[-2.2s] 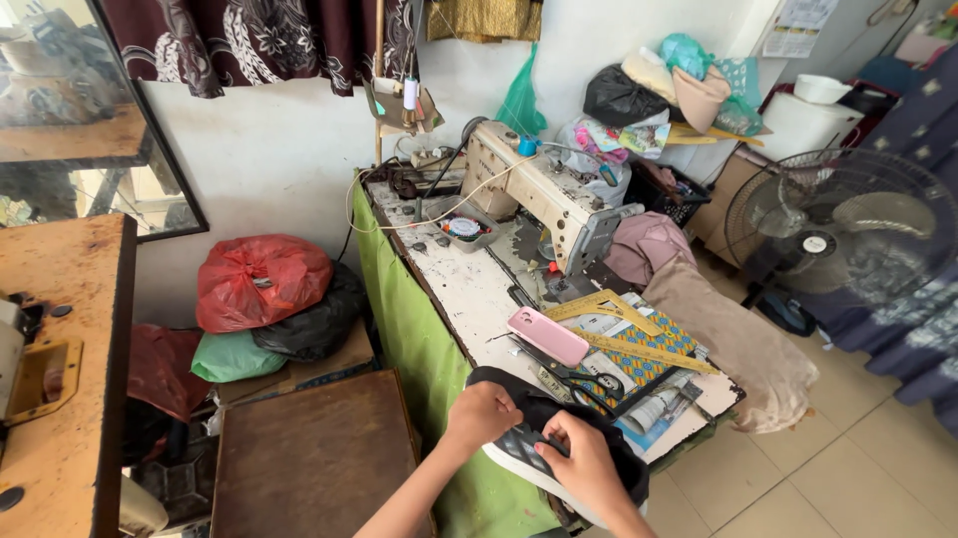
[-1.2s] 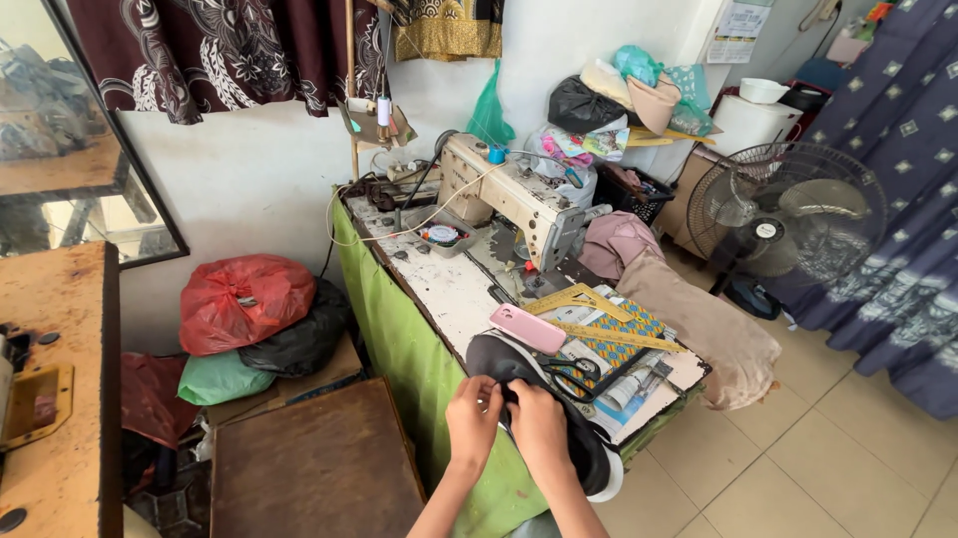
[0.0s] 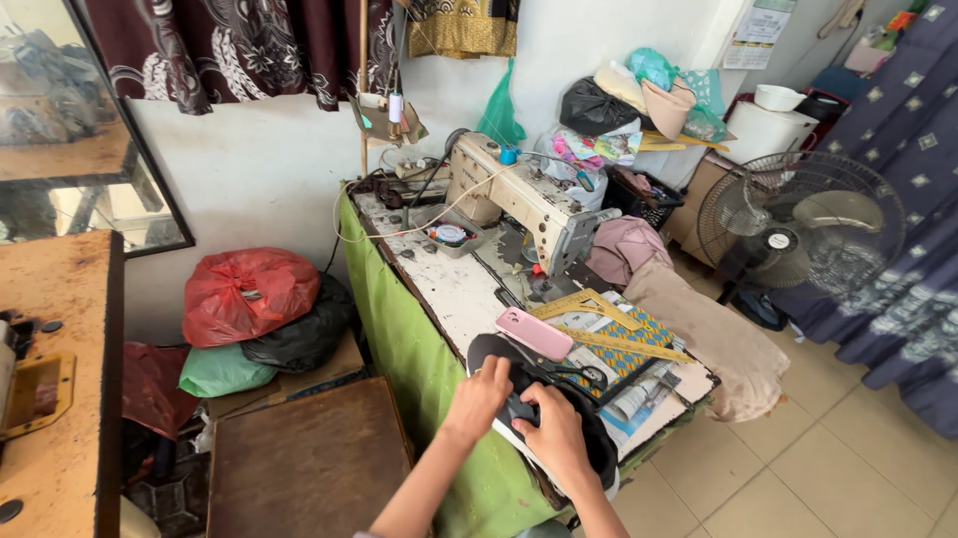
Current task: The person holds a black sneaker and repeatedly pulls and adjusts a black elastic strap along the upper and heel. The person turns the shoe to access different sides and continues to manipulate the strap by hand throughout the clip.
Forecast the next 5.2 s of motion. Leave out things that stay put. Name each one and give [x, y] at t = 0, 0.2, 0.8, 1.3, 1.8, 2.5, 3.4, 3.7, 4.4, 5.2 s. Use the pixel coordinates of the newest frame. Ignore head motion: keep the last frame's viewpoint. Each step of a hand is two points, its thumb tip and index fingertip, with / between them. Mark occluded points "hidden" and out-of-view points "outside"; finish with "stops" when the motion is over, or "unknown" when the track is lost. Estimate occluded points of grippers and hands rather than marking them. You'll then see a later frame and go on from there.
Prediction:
black sneaker with white sole: [539, 407] [532, 412] [529, 415] [524, 429] [525, 429] [526, 424] [527, 420] [528, 421] [525, 384] [540, 390]
left hand: [505, 381]/[500, 372] [500, 385]/[491, 376] [492, 379]/[492, 382] [482, 385]/[486, 388] [496, 384]/[491, 392] [501, 370]/[494, 385] [503, 373]/[495, 382] [487, 362]/[488, 371] [512, 411]/[474, 364] [519, 425]/[490, 384]
right hand: [513, 423]/[525, 403] [509, 428]/[519, 407] [510, 422]/[514, 408] [492, 409]/[492, 403] [505, 405]/[505, 402] [508, 392]/[507, 384] [511, 401]/[517, 397] [511, 397]/[516, 393] [563, 416]/[564, 402] [553, 398]/[569, 393]

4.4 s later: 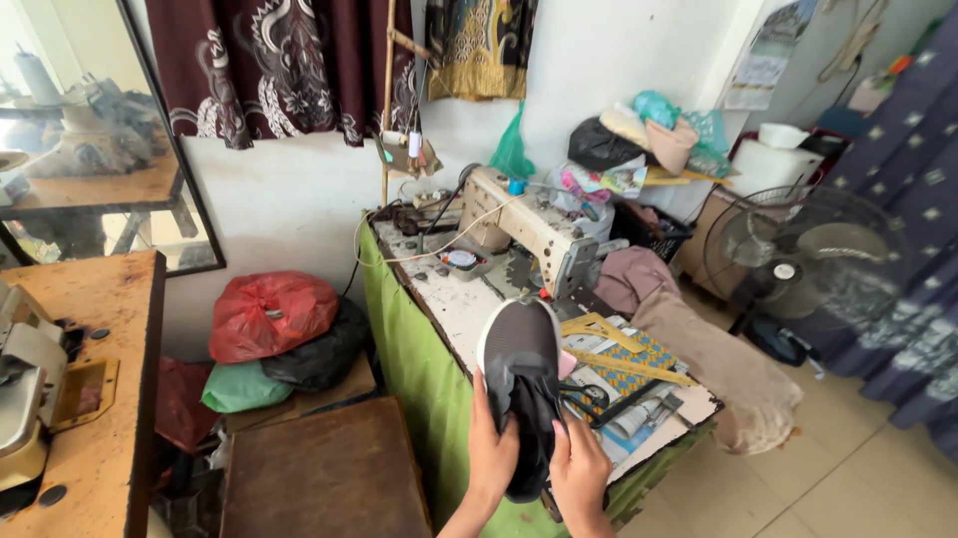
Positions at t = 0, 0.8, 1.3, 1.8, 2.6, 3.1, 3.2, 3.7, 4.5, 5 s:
black sneaker with white sole: [524, 392] [537, 395] [526, 393] [517, 389] [505, 394] [518, 398] [518, 396] [528, 402] [522, 396] [533, 386]
black elastic lace: hidden hidden [556, 395] [550, 377] [544, 381] [541, 383] [541, 382] [543, 395] [578, 386] [612, 392]
left hand: [511, 418]/[476, 371] [518, 431]/[490, 389] [512, 422]/[480, 388] [514, 423]/[474, 390] [510, 430]/[465, 403] [522, 435]/[477, 401] [525, 435]/[478, 401] [525, 440]/[486, 401] [511, 427]/[474, 390] [520, 420]/[489, 381]
right hand: [560, 422]/[561, 409] [548, 401]/[562, 396] [543, 422]/[552, 416] [549, 375]/[557, 367] [523, 384]/[533, 376] [540, 382]/[549, 373] [541, 384]/[548, 373] [553, 394]/[555, 387] [549, 411]/[557, 404] [545, 409]/[553, 403]

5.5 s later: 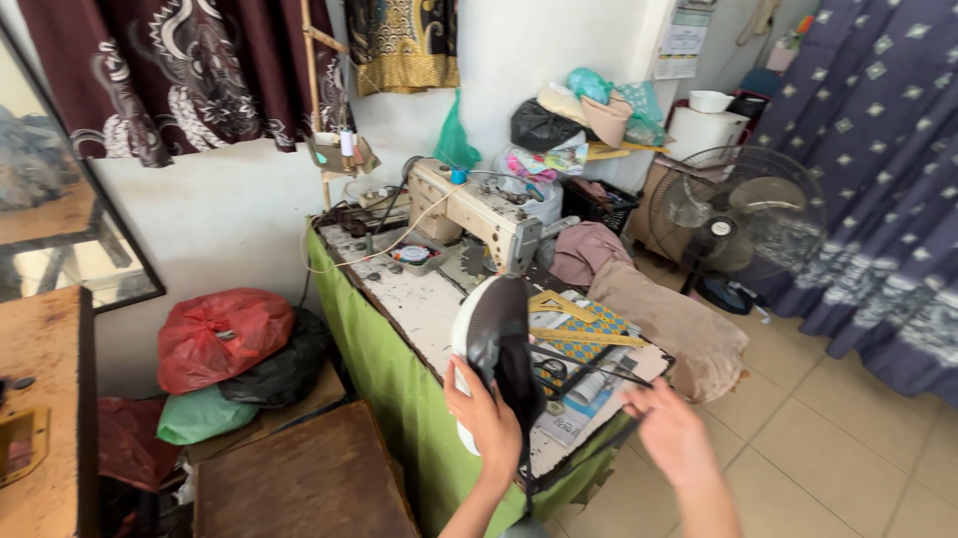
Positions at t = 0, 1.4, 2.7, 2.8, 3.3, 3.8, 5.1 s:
black sneaker with white sole: [501, 366] [511, 435] [515, 421] [513, 419] [516, 426] stops
black elastic lace: [587, 366] [466, 329] [456, 380] [449, 382] [462, 399] [466, 406] [436, 438]
left hand: [492, 383]/[456, 356] [476, 399]/[478, 400] [477, 401]/[474, 398] [478, 398]/[471, 396] [480, 412]/[472, 406] [475, 421]/[460, 413] [488, 402]/[478, 404]
right hand: [659, 389]/[650, 399] [463, 289]/[456, 290] [511, 387]/[505, 379] [510, 391]/[504, 389] [509, 390]/[508, 386] [509, 400]/[513, 396] [508, 414]/[506, 407]

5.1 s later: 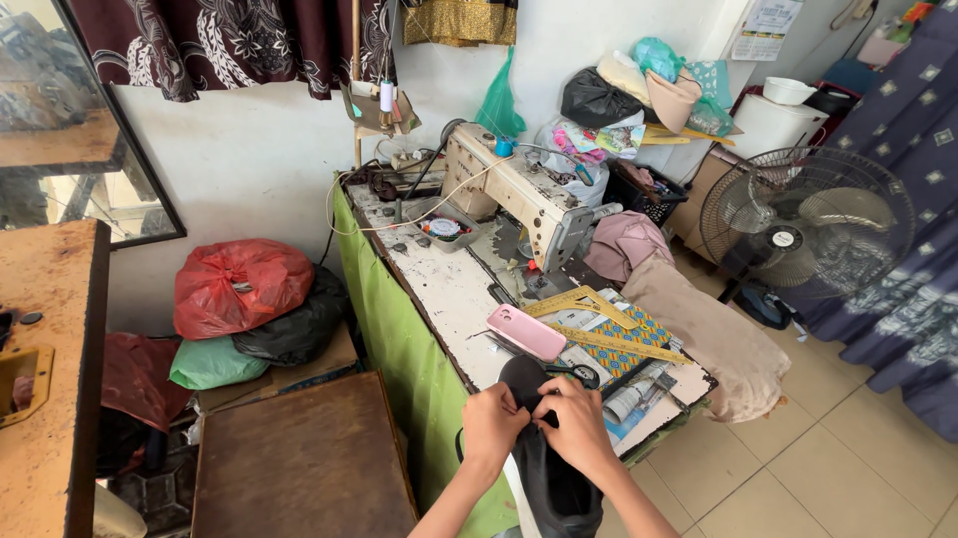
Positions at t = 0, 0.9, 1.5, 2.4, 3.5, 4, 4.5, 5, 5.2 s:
black elastic lace: [460, 442] [528, 412] [517, 412] [528, 406] [510, 415] [513, 417] [522, 421] stops
left hand: [520, 412]/[509, 413] [517, 413]/[519, 411] [522, 415]/[513, 412] [496, 419]/[508, 413] stops
right hand: [539, 426]/[538, 419] [537, 415]/[534, 418] [537, 422]/[536, 414] [531, 417]/[532, 407] [529, 450]/[535, 433] [527, 431]/[528, 414] [522, 432]/[526, 417] stops

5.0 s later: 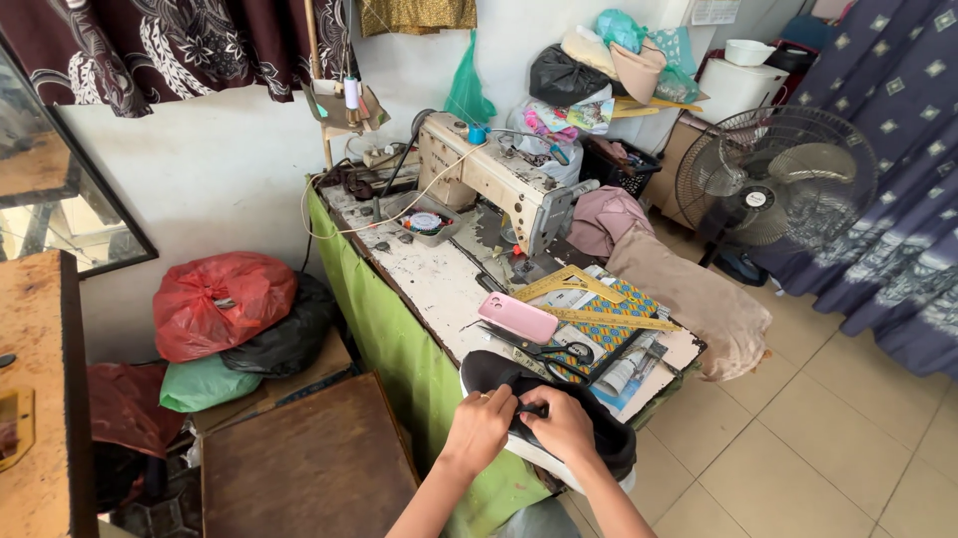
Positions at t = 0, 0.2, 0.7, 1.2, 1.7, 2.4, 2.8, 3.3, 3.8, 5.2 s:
left hand: [504, 418]/[508, 414] [504, 412]/[506, 409] [499, 418]/[504, 413] [500, 414]/[503, 407] [522, 414]/[497, 408] [510, 409]/[507, 403] [505, 405]/[504, 403] [511, 411]/[506, 408] [527, 413]/[517, 402] [553, 415]/[526, 394]
right hand: [523, 417]/[526, 403] [522, 416]/[523, 405] [521, 415]/[520, 404] [524, 407]/[525, 402] [531, 402]/[522, 396] [542, 388]/[532, 387] [543, 398]/[535, 401] [533, 414]/[534, 401] [533, 404]/[536, 402] [548, 390]/[555, 387]

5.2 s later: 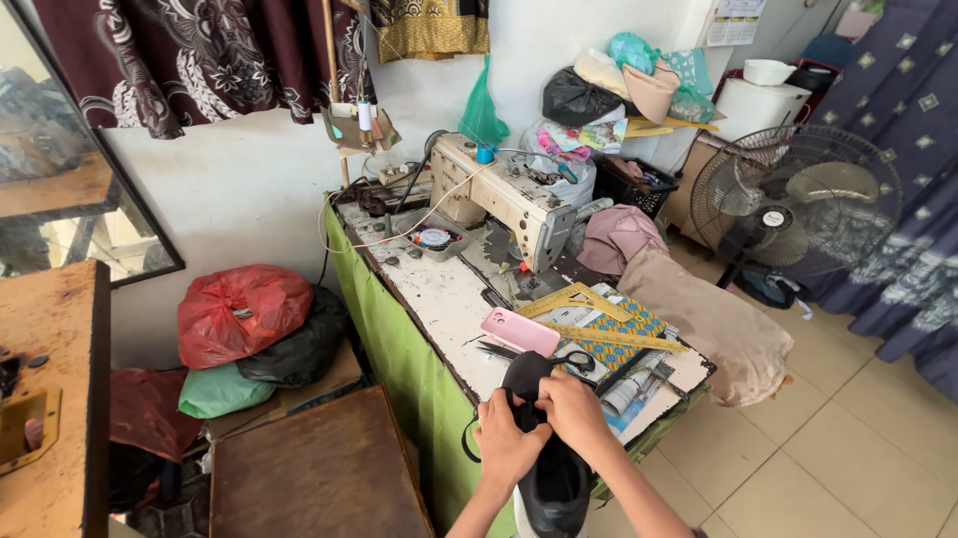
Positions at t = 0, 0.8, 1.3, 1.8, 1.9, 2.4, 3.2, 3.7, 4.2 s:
black elastic lace: [527, 409] [550, 403] [578, 412] [672, 411] [665, 431] [598, 433] [505, 436] [504, 441] [537, 416]
left hand: [544, 429]/[518, 406] [539, 414]/[511, 386] [535, 406]/[524, 371] [526, 411]/[515, 371] [537, 425]/[511, 392] [531, 411]/[508, 396] [520, 394]/[519, 399] [534, 405]/[524, 419] [535, 407]/[535, 416]
right hand: [542, 404]/[549, 401] [569, 388]/[573, 395] [602, 402]/[601, 406] [863, 400]/[863, 409] [738, 369]/[749, 371] [551, 427]/[557, 418] [544, 429]/[548, 417] [548, 416]/[551, 413] [540, 419]/[556, 425]

